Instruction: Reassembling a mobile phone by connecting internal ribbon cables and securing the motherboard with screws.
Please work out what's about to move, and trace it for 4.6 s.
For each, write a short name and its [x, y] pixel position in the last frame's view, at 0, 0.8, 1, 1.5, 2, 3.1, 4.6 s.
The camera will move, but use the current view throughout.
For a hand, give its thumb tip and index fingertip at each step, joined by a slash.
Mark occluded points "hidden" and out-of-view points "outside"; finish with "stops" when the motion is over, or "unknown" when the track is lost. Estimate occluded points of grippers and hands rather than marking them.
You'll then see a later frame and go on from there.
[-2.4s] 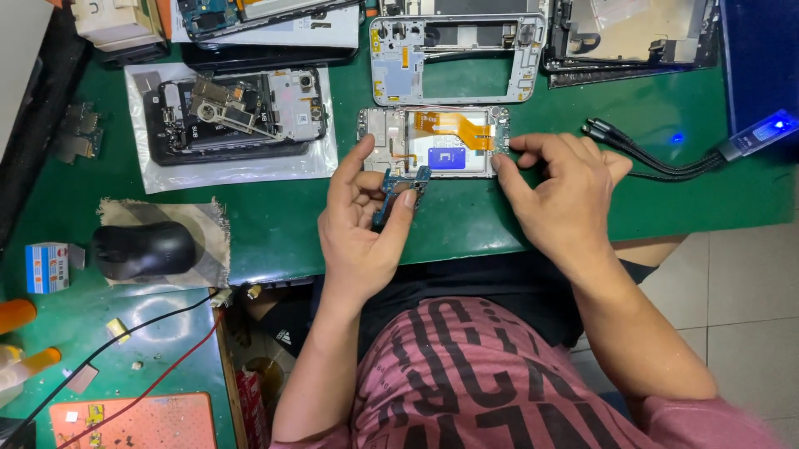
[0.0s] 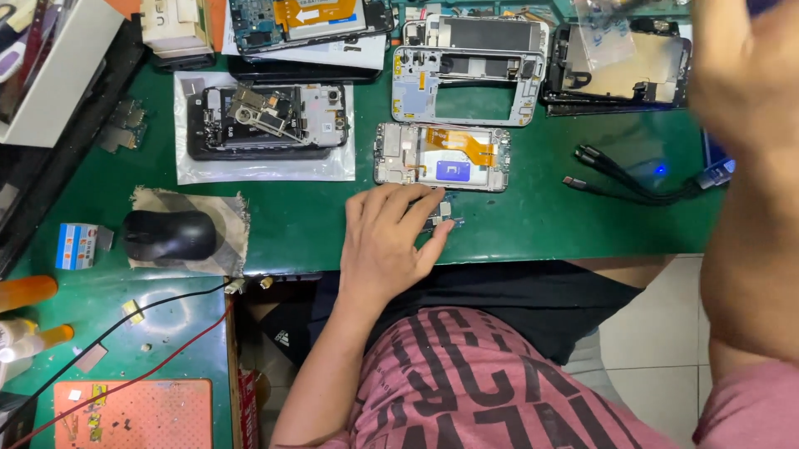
red-capped precision screwdriver: hidden [554, 124] [549, 123] [539, 130] [531, 133] hidden [524, 140]
right hand: [686, 7]/[689, 6] [530, 135]/[600, 81] [527, 135]/[590, 80] [516, 137]/[562, 95] [503, 141]/[544, 106] [512, 140]/[542, 119] [533, 148]/[550, 125]

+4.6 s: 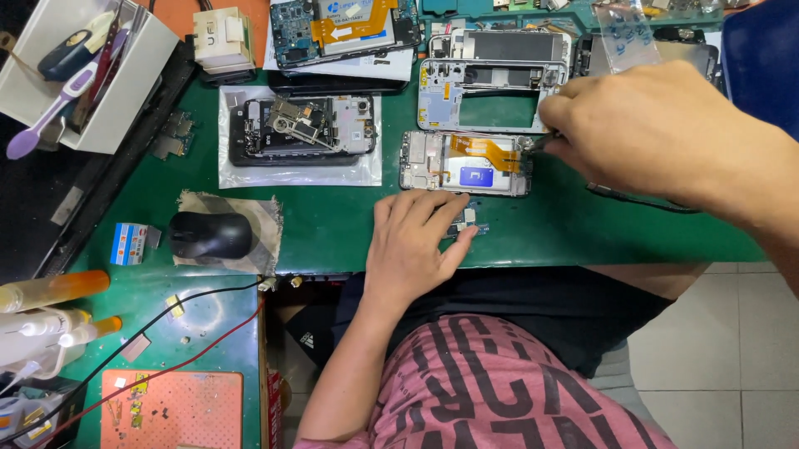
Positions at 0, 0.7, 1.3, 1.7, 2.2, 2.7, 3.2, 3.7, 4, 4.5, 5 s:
red-capped precision screwdriver: [544, 142] [615, 146] [619, 144] [621, 144] [628, 138] stops
left hand: [473, 229]/[465, 201] [514, 194]/[510, 176] [529, 153]/[527, 156] [549, 168]/[536, 140] [517, 194]/[512, 130] [507, 198]/[509, 136] [513, 189]/[504, 145] [516, 146]/[510, 150] [516, 139]/[508, 151] [530, 147]/[536, 130] [530, 152]/[519, 152]
right hand: [553, 148]/[570, 126] [624, 148]/[633, 135] [637, 141]/[647, 133] [645, 139]/[654, 135] [532, 165]/[545, 176] [530, 167]/[544, 162] [532, 165]/[539, 162] [531, 175]/[539, 164] [533, 174]/[539, 163] [533, 168]/[540, 169] [534, 166]/[542, 173]

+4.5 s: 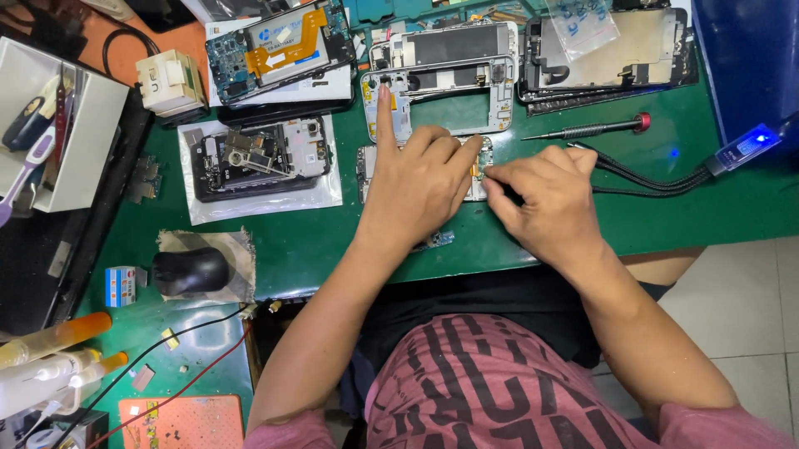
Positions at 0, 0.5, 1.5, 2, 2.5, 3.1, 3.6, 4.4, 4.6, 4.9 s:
open phone chassis with orange ribbon cable: [426, 172] [426, 173] [419, 157] [405, 152] [406, 153] [403, 150] [403, 150] [411, 156] stops
left hand: [474, 155]/[477, 138] [474, 161]/[463, 162] [458, 154]/[453, 137] [447, 144]/[446, 125] [447, 135]/[443, 136] [442, 134]/[434, 140] [440, 133]/[430, 145] [446, 136]/[437, 140] stops
right hand: [484, 174]/[489, 176] [481, 174]/[490, 182] [475, 164]/[483, 169] [541, 152]/[530, 129] [536, 161]/[534, 131] [525, 146]/[504, 113] [495, 161]/[503, 135] [471, 163]/[478, 164] [468, 163]/[472, 165] [467, 166]/[478, 161]

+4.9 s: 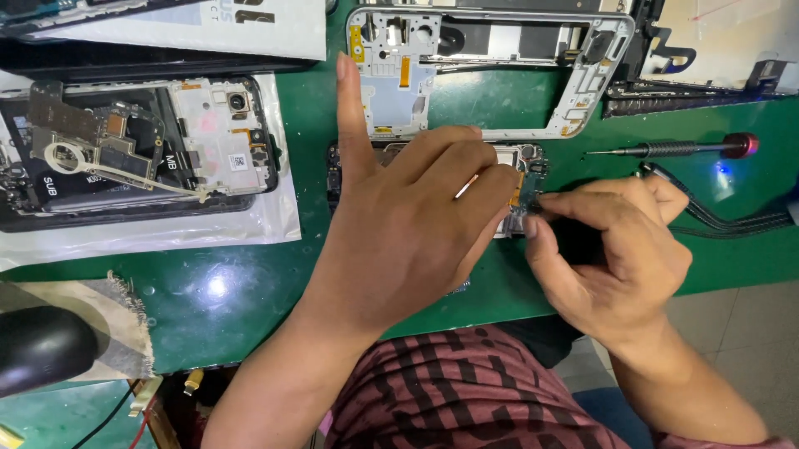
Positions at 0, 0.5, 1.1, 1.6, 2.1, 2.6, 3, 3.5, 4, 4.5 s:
open phone chassis with orange ribbon cable: [437, 191] [436, 192] [461, 200] [489, 210] [457, 209] [440, 199] [437, 199] [446, 205] [461, 204] [464, 201]
left hand: [512, 174]/[500, 186] [517, 172]/[513, 168] [536, 201]/[515, 238] [571, 209]/[550, 223] [509, 226]/[513, 216] [488, 220]/[486, 222] [491, 220]/[484, 228] [502, 223]/[499, 223] [543, 232]/[532, 219] [535, 222]/[528, 204]
right hand: [526, 214]/[545, 208] [523, 212]/[536, 218] [552, 219]/[557, 220] [566, 223]/[568, 228] [542, 212]/[554, 225] [529, 205]/[543, 224] [525, 209]/[532, 220] [540, 221]/[535, 223] [559, 220]/[559, 215] [559, 213]/[560, 207]

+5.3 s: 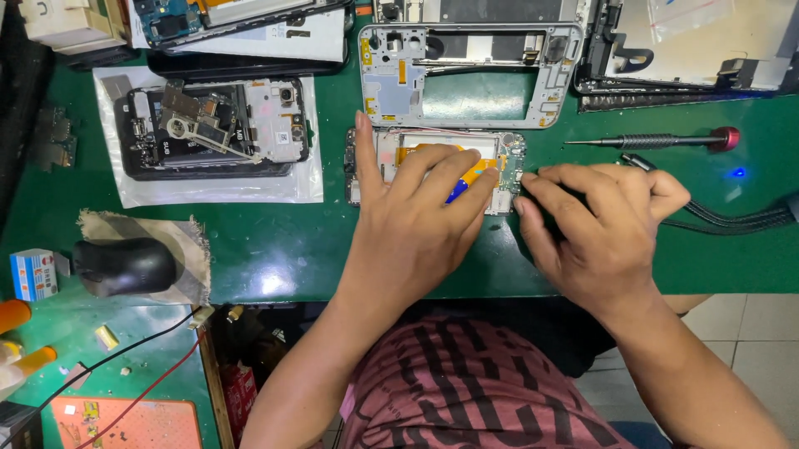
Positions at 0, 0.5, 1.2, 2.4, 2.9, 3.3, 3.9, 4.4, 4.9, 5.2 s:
open phone chassis with orange ribbon cable: [436, 171] [436, 171] [437, 169] [411, 186] stops
left hand: [491, 183]/[492, 177] [486, 187]/[490, 175] [487, 206]/[462, 171] [451, 215]/[432, 176] [440, 202]/[433, 187] [444, 202]/[437, 187] [446, 204]/[439, 191] [466, 213]/[464, 175] [472, 211]/[462, 193] [460, 208]/[442, 196]
right hand: [520, 192]/[523, 186] [502, 213]/[499, 187] [512, 187]/[524, 163] [503, 201]/[504, 182] [490, 209]/[489, 193] [489, 211]/[484, 196] [497, 197]/[503, 193] [498, 202]/[499, 193] [499, 219]/[496, 205] [547, 200]/[549, 205]

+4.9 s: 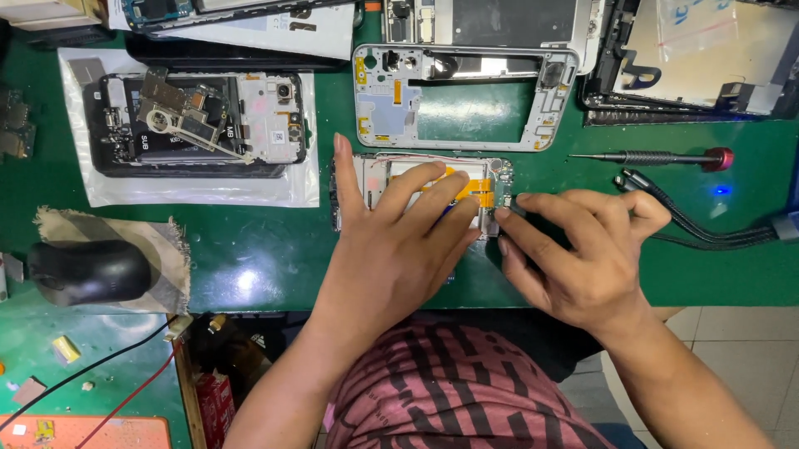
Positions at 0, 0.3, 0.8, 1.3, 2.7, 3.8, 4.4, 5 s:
red-capped precision screwdriver: [652, 157] [652, 157] [642, 175] [631, 192] [588, 197] [588, 199] [583, 205] [580, 208]
open phone chassis with orange ribbon cable: [422, 197] [422, 197] [420, 205] [415, 205] [497, 196] [491, 194] [482, 195] [481, 195]
left hand: [480, 223]/[472, 204] [468, 219]/[451, 206] [473, 204]/[448, 204] [507, 204]/[509, 166] [556, 219]/[548, 176] [543, 218]/[536, 170] [531, 216]/[521, 172] [528, 217]/[518, 172]
right hand: [505, 231]/[504, 217] [554, 213]/[556, 219] [626, 175]/[655, 170] [607, 176]/[619, 154] [629, 176]/[624, 195] [604, 175]/[601, 178] [597, 177]/[611, 184] [595, 177]/[603, 190]

